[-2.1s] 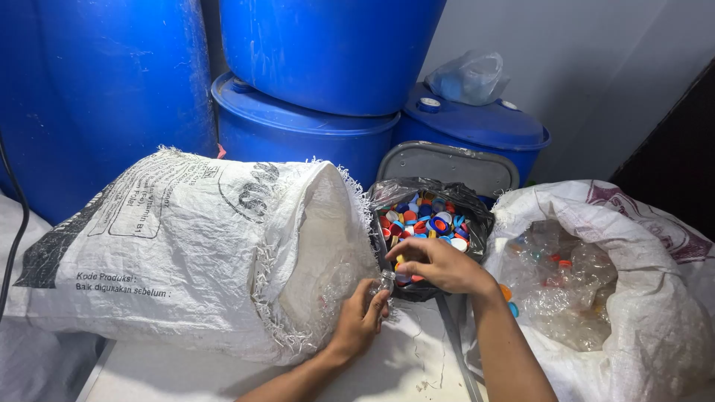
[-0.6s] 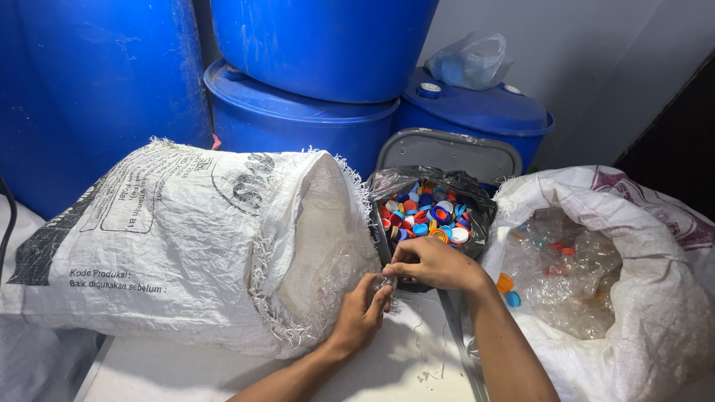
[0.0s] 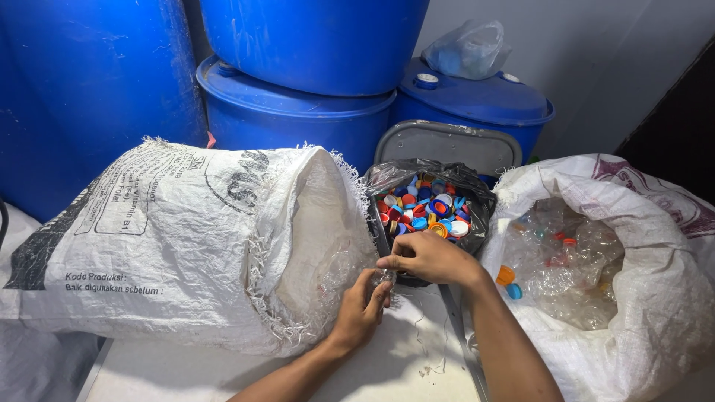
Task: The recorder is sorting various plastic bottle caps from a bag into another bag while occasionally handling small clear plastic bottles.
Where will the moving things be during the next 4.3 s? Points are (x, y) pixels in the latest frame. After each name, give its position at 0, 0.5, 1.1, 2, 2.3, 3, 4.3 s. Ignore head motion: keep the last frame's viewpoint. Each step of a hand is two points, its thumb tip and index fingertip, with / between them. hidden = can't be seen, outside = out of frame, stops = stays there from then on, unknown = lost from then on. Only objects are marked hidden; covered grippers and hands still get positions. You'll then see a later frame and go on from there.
left hand: (389, 283)/(388, 279) (392, 287)/(393, 284) (383, 281)/(388, 283) (389, 285)/(393, 294) (391, 284)/(394, 293) (388, 283)/(394, 291) (392, 295)/(392, 301)
right hand: (380, 264)/(400, 266) (454, 218)/(456, 198) (454, 203)/(457, 201) (439, 212)/(443, 204) (421, 232)/(418, 215) (407, 238)/(421, 230) (395, 283)/(387, 273)

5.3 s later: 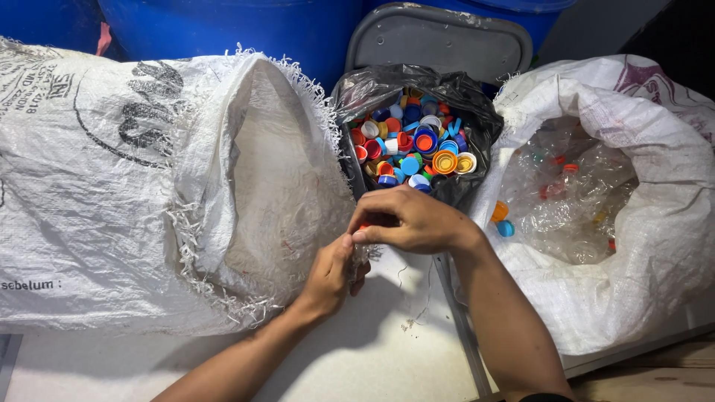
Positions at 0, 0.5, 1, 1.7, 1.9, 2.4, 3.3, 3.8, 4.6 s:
small crumpled clear plastic bottle: (363, 251) (404, 248) hidden hidden hidden hidden hidden hidden hidden
orange-red bottle cap: (363, 229) (429, 223) hidden hidden hidden hidden hidden hidden hidden
flattened clear plastic bottle: hidden hidden hidden hidden hidden (327, 155) (388, 239) (370, 263) (363, 267)
left hand: (346, 235)/(370, 249) (344, 232)/(363, 229) (374, 251)/(373, 257) (384, 269)/(387, 252) (381, 267)/(384, 253) (372, 250)/(374, 243) (353, 232)/(359, 224) (356, 227)/(364, 221) (355, 227)/(367, 220)
right hand: (356, 241)/(354, 233) (403, 235)/(416, 222) (471, 214)/(498, 155) (232, 258)/(229, 234) (276, 267)/(270, 211) (329, 205)/(335, 186) (401, 230)/(369, 220) (390, 188)/(389, 178) (380, 166)/(374, 160)

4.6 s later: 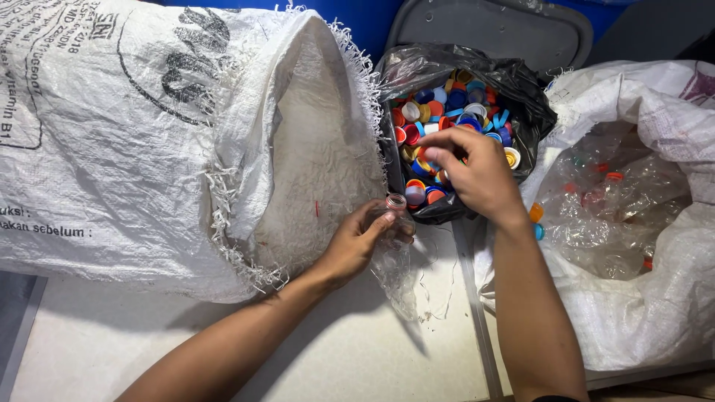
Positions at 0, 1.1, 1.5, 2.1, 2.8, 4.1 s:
flattened clear plastic bottle: (394, 257) (396, 266) (395, 271) (397, 272) (628, 189) hidden
orange-red bottle cap: (425, 154) (399, 210) (408, 205) (403, 204) hidden hidden
left hand: (391, 214)/(403, 208) (397, 224)/(406, 215) (394, 226)/(405, 223) (393, 225)/(401, 214) (390, 210)/(408, 203) (407, 232)/(408, 236)
right hand: (429, 153)/(423, 145) (404, 217)/(397, 200) (382, 208)/(403, 204) (386, 200)/(400, 197) (621, 180)/(687, 158) (270, 191)/(254, 164)

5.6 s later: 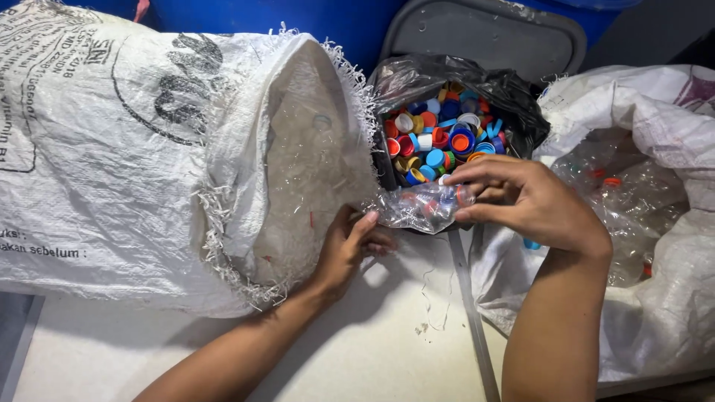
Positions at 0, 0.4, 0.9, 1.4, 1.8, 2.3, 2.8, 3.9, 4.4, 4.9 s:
clear plastic bottle with red neck ring: (416, 208) (425, 283) (409, 281) (415, 283) (409, 290) (409, 296) (406, 296) (403, 302) (403, 305) (459, 269)
orange-red bottle cap: hidden hidden hidden hidden hidden hidden (461, 159) (410, 232) (404, 225) (487, 226)
left hand: (371, 213)/(374, 212) (383, 232)/(399, 223) (407, 247)/(404, 222) (410, 246)/(402, 216) (405, 247)/(404, 220) (400, 248)/(406, 223) (406, 248)/(408, 225) (404, 251)/(403, 227) (402, 250)/(405, 236) (401, 249)/(396, 216)
right hand: (463, 215)/(447, 183) (470, 241)/(458, 232) (453, 158)/(460, 155) (443, 164)/(458, 140) (461, 147)/(466, 149) (464, 181)/(470, 165) (458, 170)/(460, 146) (413, 243)/(405, 223) (402, 235)/(411, 225) (467, 232)/(493, 220)

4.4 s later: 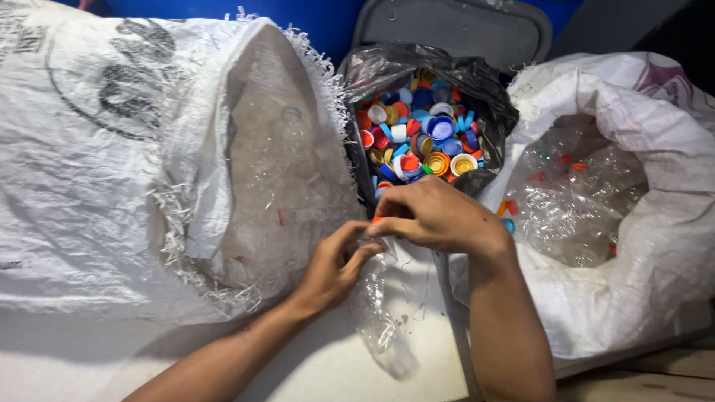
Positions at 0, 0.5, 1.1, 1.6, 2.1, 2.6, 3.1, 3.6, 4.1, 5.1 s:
clear plastic bottle with red neck ring: (379, 304) (435, 262) (536, 227) stops
orange-red bottle cap: (377, 221) (460, 218) (518, 178) stops
clear plastic bottle with blue neck ring: hidden hidden hidden hidden hidden hidden hidden (372, 238) (380, 244) (363, 252)
left hand: (376, 246)/(378, 232) (373, 246)/(367, 213) (371, 242)/(370, 234) (377, 249)/(374, 242) (362, 261)/(364, 248) (363, 256)/(363, 237) (365, 250)/(364, 226) (349, 224)/(351, 200) (357, 230)/(363, 210) (350, 258)/(352, 212)
right hand: (373, 232)/(383, 221) (438, 225)/(463, 212) (534, 175)/(557, 145) (378, 210)/(380, 166) (265, 250)/(252, 194) (271, 234)/(272, 181) (278, 233)/(275, 175) (408, 245)/(385, 231) (419, 170)/(418, 150) (410, 172)/(407, 145)

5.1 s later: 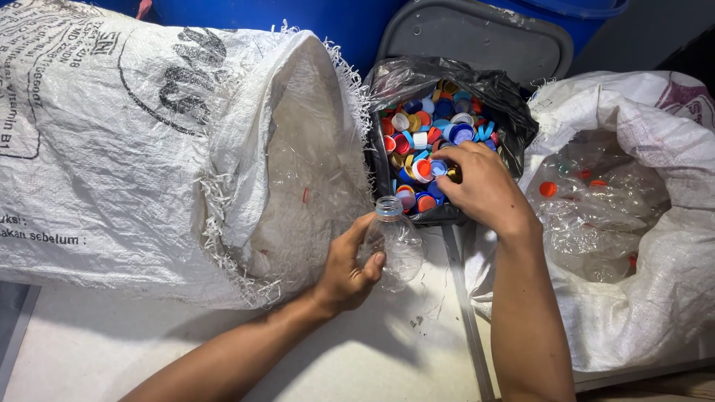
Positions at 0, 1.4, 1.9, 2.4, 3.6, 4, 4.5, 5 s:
clear plastic bottle with blue neck ring: (393, 251) (409, 251) (410, 259) (413, 263) (407, 262) (388, 242) (394, 226) (397, 254)
light blue bottle cap: (439, 169) (422, 198) (422, 219) (437, 234) hidden hidden (423, 192) (426, 222)
left hand: (381, 256)/(384, 213) (391, 251)/(400, 209) (396, 256)/(405, 215) (407, 262)/(413, 224) (405, 244)/(416, 220) (398, 211)/(416, 219) (399, 219)/(391, 197) (417, 255)/(416, 248)
right hand: (440, 179)/(438, 154) (444, 211)/(432, 194) (439, 232)/(427, 217) (452, 246)/(425, 232) (399, 197)/(402, 180) (425, 167)/(408, 160) (412, 166)/(400, 172) (417, 200)/(410, 200)

